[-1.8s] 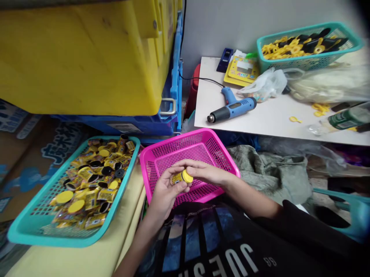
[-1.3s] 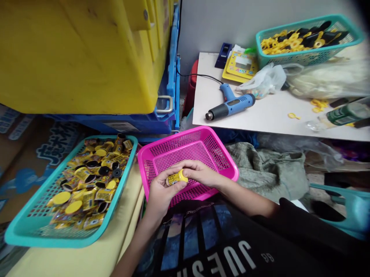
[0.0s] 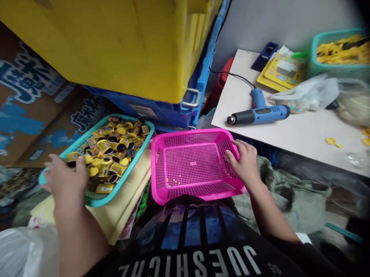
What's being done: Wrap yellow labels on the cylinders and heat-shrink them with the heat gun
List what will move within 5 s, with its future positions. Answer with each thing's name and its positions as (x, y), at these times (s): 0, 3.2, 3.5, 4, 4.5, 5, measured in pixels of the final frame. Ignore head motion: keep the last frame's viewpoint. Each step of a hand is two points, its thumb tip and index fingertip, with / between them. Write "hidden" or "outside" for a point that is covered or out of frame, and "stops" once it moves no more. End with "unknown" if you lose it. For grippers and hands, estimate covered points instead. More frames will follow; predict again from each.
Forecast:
large pink mesh basket: (197, 165) (298, 214) (293, 210) stops
teal basket of labelled cylinders: (104, 158) (137, 134) (137, 134) hidden hidden hidden
small white plastic bag: (306, 95) (306, 95) (306, 95) (306, 96) (301, 108) (304, 103)
left hand: (84, 155)/(55, 151) (207, 146)/(211, 151) (236, 131)/(225, 143) (298, 78)/(284, 88) (327, 87)/(318, 89) (305, 76)/(297, 83)
right hand: (227, 152)/(230, 142) (366, 260)/outside (317, 132)/(318, 132) (317, 96)/(316, 99) (328, 95)/(326, 101) (351, 97)/(349, 101)

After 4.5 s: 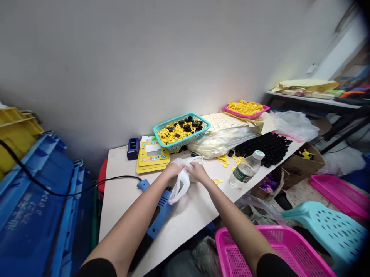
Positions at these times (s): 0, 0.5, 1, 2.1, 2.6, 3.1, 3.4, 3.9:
small white plastic bag: (184, 175) (182, 172) (182, 167) (197, 178) (186, 181) (180, 180) (183, 179) (181, 173)
left hand: (181, 159)/(180, 160) (165, 160)/(166, 163) (165, 158)/(169, 161) (188, 159)/(178, 144) (193, 160)/(192, 155) (184, 157)/(180, 155) (186, 166)/(182, 159) (150, 176)/(149, 175)
right hand: (187, 163)/(190, 164) (196, 161)/(198, 159) (204, 155)/(206, 157) (232, 160)/(221, 159) (178, 139)/(181, 146) (187, 152)/(188, 152) (186, 143)/(184, 149) (204, 147)/(208, 146)

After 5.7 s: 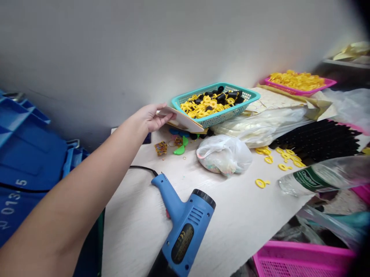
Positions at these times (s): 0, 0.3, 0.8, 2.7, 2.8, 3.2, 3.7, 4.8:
large pink mesh basket: (304, 262) (304, 262) (304, 262) (304, 262) (304, 262) outside outside hidden
blue heat gun: (183, 237) (183, 237) (183, 237) (183, 237) (183, 237) (183, 237) (172, 248) outside
stack of yellow cards: (184, 120) (186, 121) (186, 120) (190, 111) (186, 112) (175, 140) stops
bundle of yellow labels: (161, 148) (161, 148) (161, 148) (161, 148) (161, 148) (161, 148) (161, 148) outside
left hand: (167, 106)/(166, 105) (168, 106)/(168, 104) (172, 108)/(170, 104) (175, 94)/(172, 93) (174, 96)/(170, 95) unknown

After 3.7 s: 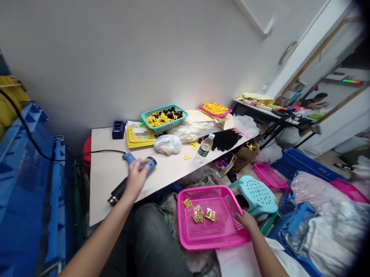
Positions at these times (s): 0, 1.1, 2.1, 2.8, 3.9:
large pink mesh basket: (213, 217) outside stops
bundle of yellow labels: (210, 215) outside outside outside outside
left hand: (149, 165)/(148, 162) outside outside outside outside
right hand: (238, 211)/(241, 211) outside outside (122, 220)/(133, 225) (79, 213)/(69, 198)

